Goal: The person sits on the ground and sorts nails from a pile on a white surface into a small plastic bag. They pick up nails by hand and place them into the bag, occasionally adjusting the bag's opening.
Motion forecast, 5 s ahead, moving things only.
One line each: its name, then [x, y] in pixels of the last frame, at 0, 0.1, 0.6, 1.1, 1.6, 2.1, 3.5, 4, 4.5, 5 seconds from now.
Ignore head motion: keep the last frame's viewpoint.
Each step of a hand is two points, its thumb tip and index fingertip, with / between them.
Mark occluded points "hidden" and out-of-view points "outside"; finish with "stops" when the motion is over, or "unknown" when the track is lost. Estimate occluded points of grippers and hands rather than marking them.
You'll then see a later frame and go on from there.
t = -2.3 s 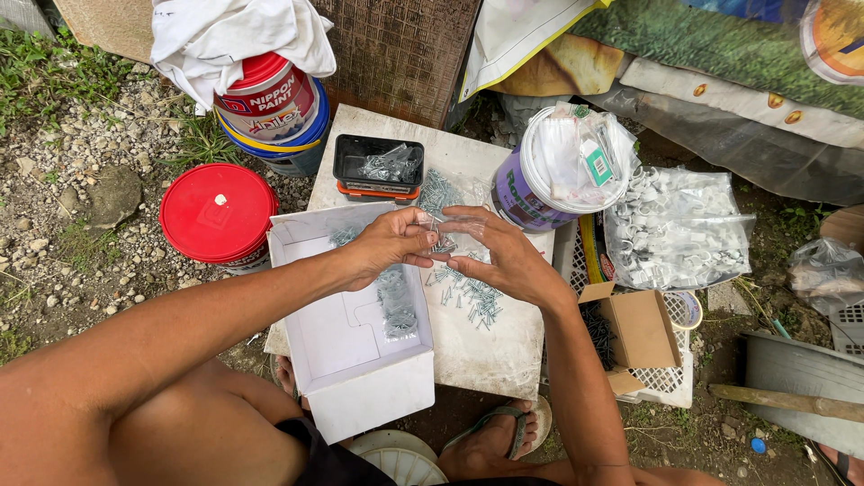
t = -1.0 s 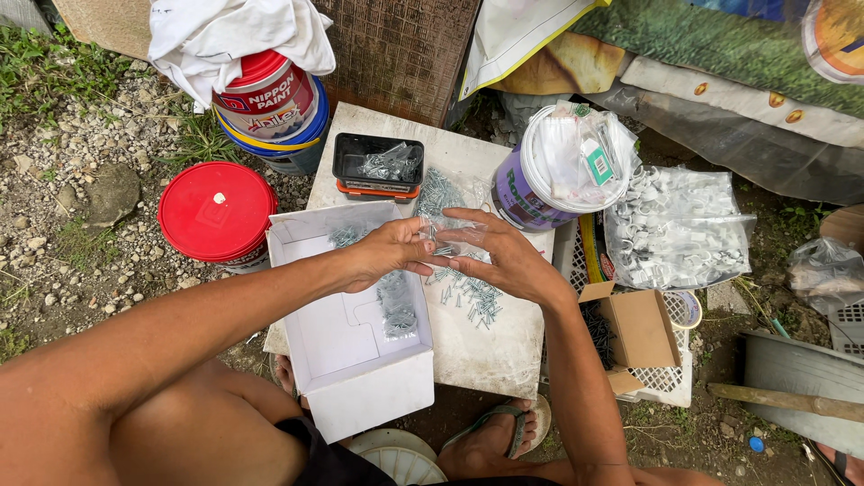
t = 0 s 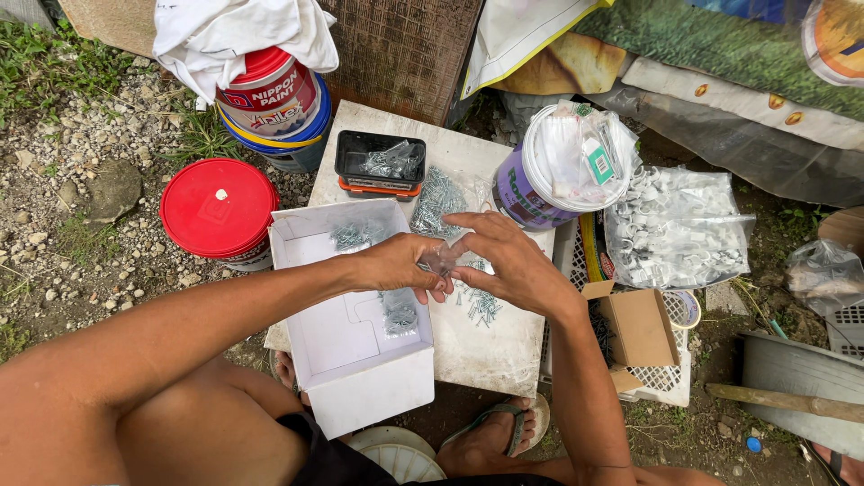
small clear plastic bag of nails: [440, 258] [440, 258] [439, 260] [439, 260] [438, 257] [425, 245] [425, 244] [425, 246] [424, 248] [433, 255]
pinch of silver nails: hidden hidden hidden hidden hidden hidden hidden [463, 251] [483, 224] [476, 224]
left hand: [445, 292]/[454, 280] [443, 286]/[452, 275] [444, 284]/[455, 265] [441, 283]/[450, 276] [439, 281]/[447, 272] [433, 266]/[439, 256] [437, 267]/[441, 257] [439, 269]/[444, 260] [437, 274]/[442, 264] [446, 282]/[451, 272]
right hand: [453, 272]/[452, 264] [453, 273]/[457, 262] [454, 275]/[446, 264] [448, 269]/[450, 265] [465, 269]/[454, 254] [469, 279]/[465, 257] [465, 265]/[463, 261] [462, 258]/[459, 251] [488, 219]/[495, 207] [476, 229]/[482, 221]

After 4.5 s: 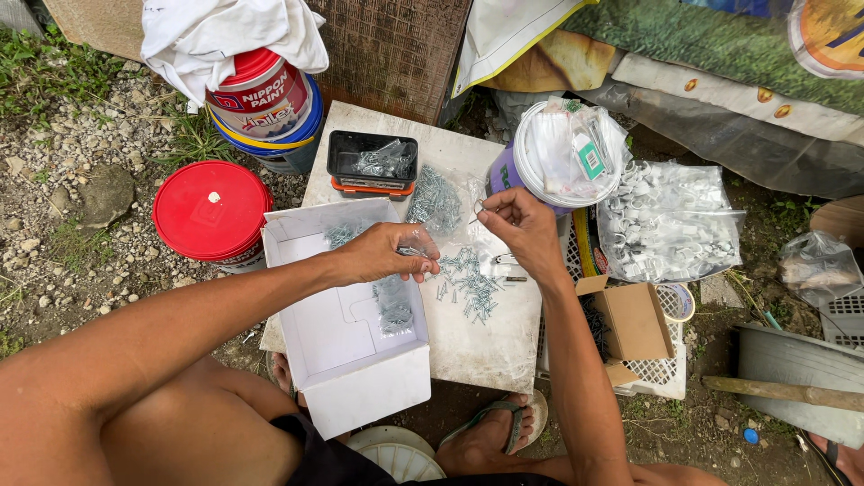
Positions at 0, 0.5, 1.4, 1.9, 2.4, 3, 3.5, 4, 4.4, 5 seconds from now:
small clear plastic bag of nails: [417, 246] [426, 252] [427, 254] [426, 253] [427, 253] [427, 255] [427, 256] [431, 256] [431, 255] [438, 263]
left hand: [430, 271]/[435, 261] [440, 279]/[444, 269] [438, 279]/[445, 270] [437, 278]/[444, 269] [436, 279]/[442, 269] [437, 280]/[443, 270] [437, 282]/[442, 271] [443, 284]/[447, 271] [444, 283]/[450, 271] [449, 290]/[460, 276]
right hand: [480, 215]/[487, 203] [467, 225]/[473, 216] [466, 228]/[469, 218] [463, 230]/[467, 220] [465, 228]/[469, 219] [463, 229]/[468, 218] [466, 229]/[470, 218] [467, 229]/[466, 220] [480, 234]/[478, 227] [448, 290]/[454, 268]

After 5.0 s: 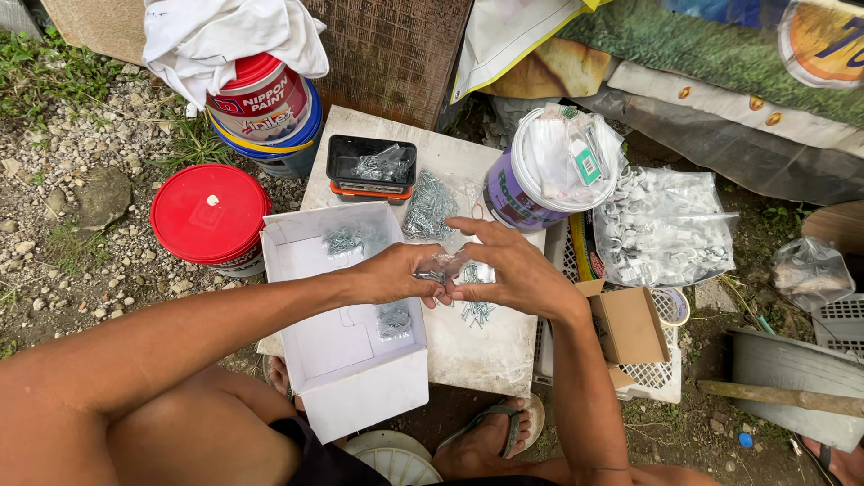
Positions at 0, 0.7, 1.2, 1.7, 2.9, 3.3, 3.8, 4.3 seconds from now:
small clear plastic bag of nails: [436, 267] [436, 264] [436, 260] [443, 252] [425, 251] [425, 259] [440, 265] [435, 255]
left hand: [447, 294]/[458, 280] [437, 286]/[449, 271] [449, 283]/[462, 259] [448, 268]/[463, 250] [434, 261]/[437, 254] [438, 280]/[440, 267] [450, 290]/[452, 278] [450, 276]/[450, 264]
right hand: [446, 294]/[452, 273] [442, 284]/[441, 271] [444, 274]/[430, 263] [446, 274]/[437, 258] [459, 290]/[460, 267] [456, 279]/[455, 267] [459, 270]/[468, 273] [459, 273]/[463, 273]

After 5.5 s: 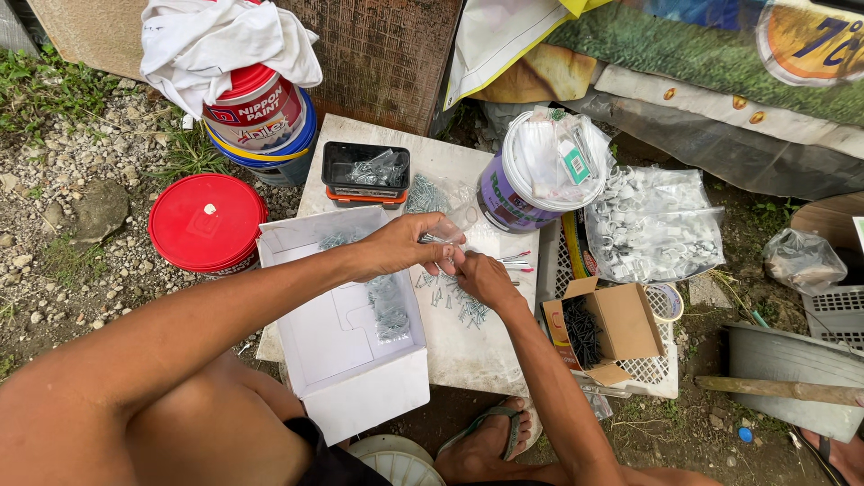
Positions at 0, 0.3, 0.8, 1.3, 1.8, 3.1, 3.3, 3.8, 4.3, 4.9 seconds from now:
small clear plastic bag of nails: [444, 231] [420, 234] [416, 243] [413, 247] [430, 270] [440, 274] [442, 280] [441, 275] [439, 275] [439, 268]
pinch of silver nails: hidden hidden [460, 264] [463, 247] [469, 235] hidden hidden hidden hidden hidden
left hand: [454, 253]/[462, 244] [438, 256]/[443, 242] [430, 267]/[436, 253] [426, 270]/[431, 257] [440, 295]/[449, 280] [454, 302]/[462, 288] [450, 310]/[464, 294] [448, 300]/[463, 287] [445, 294]/[464, 278] [446, 291]/[467, 264]
right hand: [462, 277]/[465, 276] [451, 286]/[451, 277] [465, 273]/[462, 270] [464, 258]/[462, 251] [469, 239]/[476, 229] [452, 278]/[443, 233] [467, 283]/[453, 214] [469, 275]/[437, 234] [469, 279]/[437, 241] [459, 285]/[434, 222]

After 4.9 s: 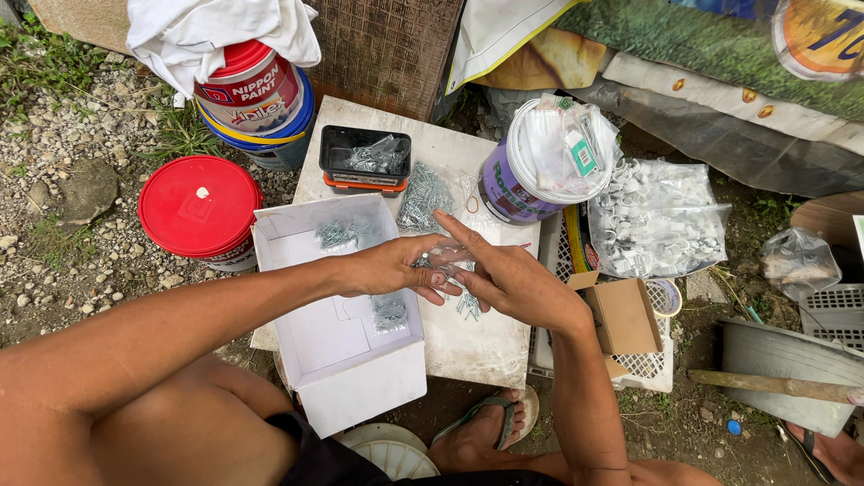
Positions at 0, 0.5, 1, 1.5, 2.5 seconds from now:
small clear plastic bag of nails: [440, 259] [443, 267] [442, 267] [422, 249] [413, 224]
left hand: [447, 282]/[469, 255] [447, 286]/[461, 280] [452, 294]/[468, 285] [440, 268]/[445, 261] [429, 234]/[438, 223]
right hand: [461, 278]/[437, 212] [465, 276]/[434, 210] [463, 283]/[438, 211] [480, 266]/[476, 244] [457, 265]/[458, 263]

